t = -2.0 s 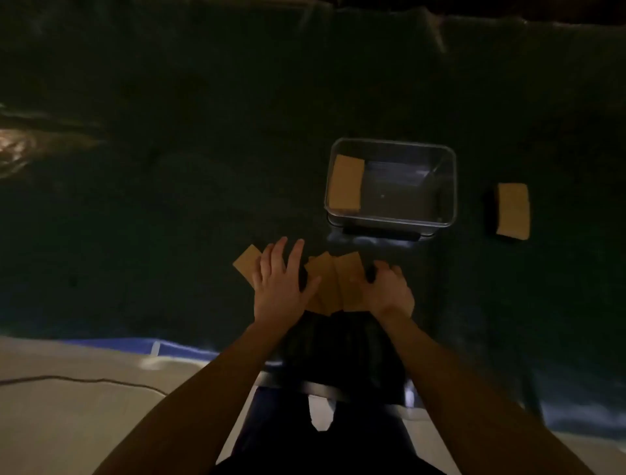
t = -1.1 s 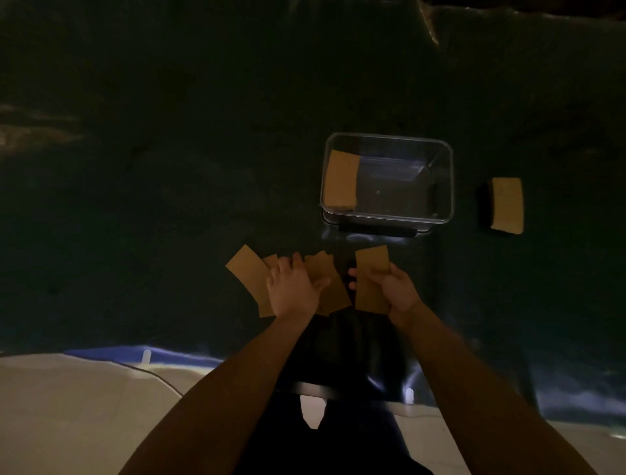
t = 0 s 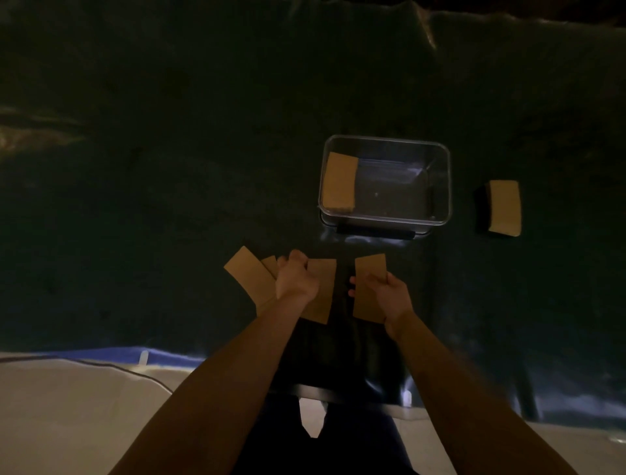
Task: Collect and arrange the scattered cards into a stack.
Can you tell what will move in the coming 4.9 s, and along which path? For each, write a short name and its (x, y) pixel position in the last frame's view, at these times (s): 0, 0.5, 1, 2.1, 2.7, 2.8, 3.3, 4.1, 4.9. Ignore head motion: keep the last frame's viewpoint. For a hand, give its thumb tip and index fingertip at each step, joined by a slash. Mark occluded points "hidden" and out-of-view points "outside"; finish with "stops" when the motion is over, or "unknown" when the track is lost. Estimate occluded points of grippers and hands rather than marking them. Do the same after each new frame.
bunch of brown cardboard cards: (370, 288) (348, 274) (331, 284) (319, 277) (325, 276) (327, 278) (322, 281) (301, 275) (295, 266)
few brown cardboard cards: (319, 289) (333, 270) hidden hidden hidden hidden hidden hidden hidden
few brown cardboard cards: (252, 277) (252, 277) (252, 277) (258, 282) (268, 291) (270, 291) (283, 278) hidden hidden
left hand: (308, 274)/(307, 262) (329, 263)/(326, 250) (341, 240)/(334, 226) (252, 278)/(227, 261) (258, 277)/(253, 261) (258, 276)/(255, 269) (272, 266)/(268, 253) (287, 260)/(285, 241) (313, 238)/(315, 225)
right hand: (362, 272)/(362, 271) (337, 250)/(332, 255) (312, 258)/(306, 261) (310, 258)/(306, 257) (315, 260)/(312, 259) (317, 262)/(315, 261) (298, 255)/(305, 262) (277, 275)/(276, 269) (273, 269)/(277, 259)

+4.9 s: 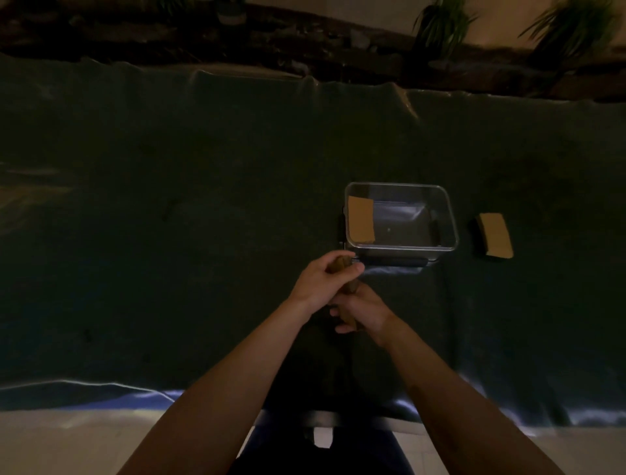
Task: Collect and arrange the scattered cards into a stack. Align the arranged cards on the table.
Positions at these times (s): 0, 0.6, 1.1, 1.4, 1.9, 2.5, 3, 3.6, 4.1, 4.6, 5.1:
bunch of brown cardboard cards: (345, 289) (424, 275) (528, 245) (522, 237) (503, 234) (496, 230) (491, 233) (508, 232) (479, 264) (367, 317) (356, 323)
left hand: (363, 262)/(360, 252) (449, 247)/(446, 239) (545, 214)/(524, 211) (547, 205)/(511, 203) (496, 233)/(487, 228) (485, 228)/(486, 231) (490, 227)/(479, 233) (499, 236)/(498, 239) (477, 273)/(478, 267) (364, 298)/(363, 303) (346, 308)/(340, 312)
right hand: (325, 293)/(325, 285) (429, 282)/(410, 269) (537, 248)/(530, 238) (530, 237)/(524, 231) (515, 236)/(512, 227) (509, 231)/(506, 233) (498, 232)/(502, 233) (511, 231)/(513, 226) (483, 286)/(490, 258) (374, 337)/(375, 304) (360, 333)/(358, 308)

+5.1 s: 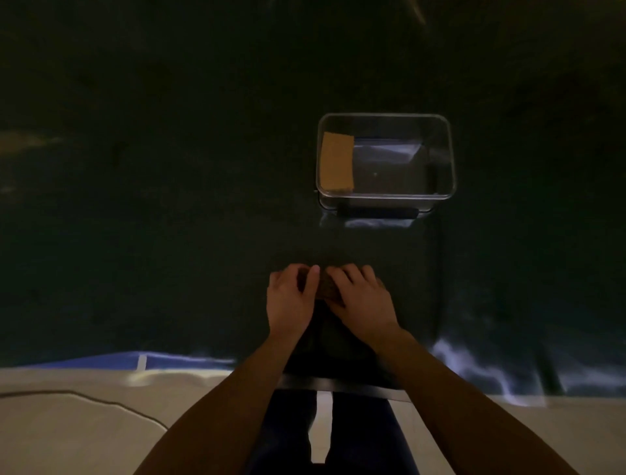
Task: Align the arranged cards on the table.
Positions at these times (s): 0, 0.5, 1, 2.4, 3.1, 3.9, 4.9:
bunch of brown cardboard cards: (326, 285) (318, 286) (319, 283) (307, 286) (304, 285) (274, 275) (270, 279)
left hand: (313, 269)/(309, 273) (281, 273)/(281, 258) (292, 271)/(293, 259) (327, 293)/(315, 262) (323, 293)/(311, 259) (293, 286)/(275, 248) (245, 264)/(254, 244)
right hand: (329, 297)/(330, 268) (325, 306)/(330, 274) (327, 303)/(336, 274) (302, 300)/(312, 279) (305, 296)/(310, 281) (275, 287)/(280, 267) (259, 290)/(275, 264)

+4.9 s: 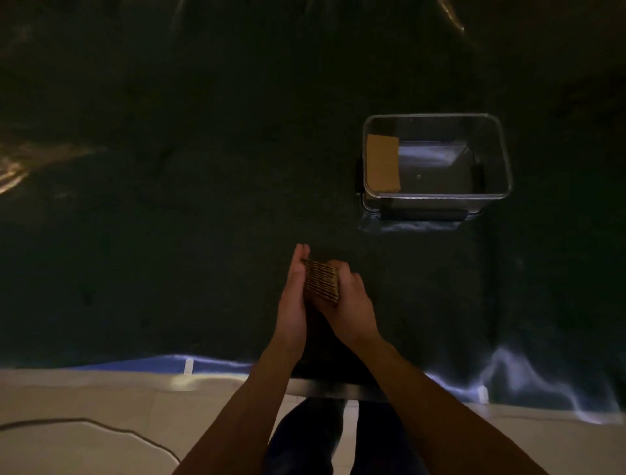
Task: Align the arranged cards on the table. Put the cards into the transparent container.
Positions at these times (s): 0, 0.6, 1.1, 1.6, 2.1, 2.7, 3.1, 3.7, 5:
bunch of brown cardboard cards: (322, 281) (316, 285) (310, 288) (309, 284) (309, 285) (311, 286) (318, 274) (417, 203) (456, 167)
left hand: (301, 264)/(305, 245) (300, 268)/(298, 255) (285, 270)/(285, 252) (290, 264)/(298, 255) (294, 270)/(300, 258) (300, 271)/(307, 257) (288, 279)/(281, 250) (408, 166)/(400, 174) (457, 152)/(434, 158)
right hand: (308, 293)/(323, 265) (321, 297)/(318, 271) (316, 303)/(320, 277) (319, 304)/(320, 277) (319, 305)/(311, 269) (318, 305)/(313, 269) (318, 296)/(321, 266) (402, 197)/(408, 173) (501, 145)/(496, 137)

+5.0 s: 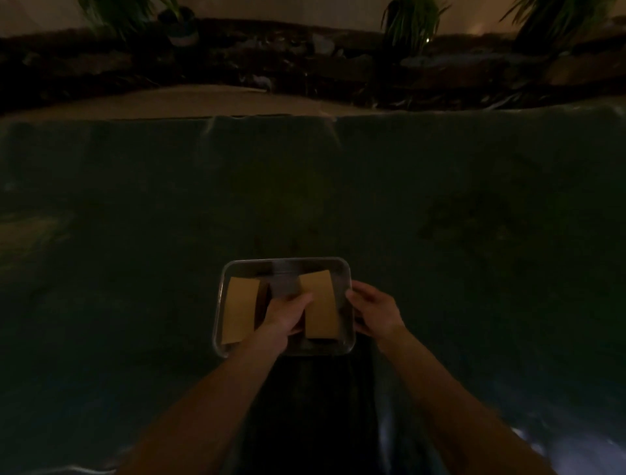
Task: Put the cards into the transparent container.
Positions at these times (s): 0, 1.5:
bunch of brown cardboard cards: (319, 305) (332, 309)
left hand: (314, 294)/(302, 292) (324, 301)/(324, 308)

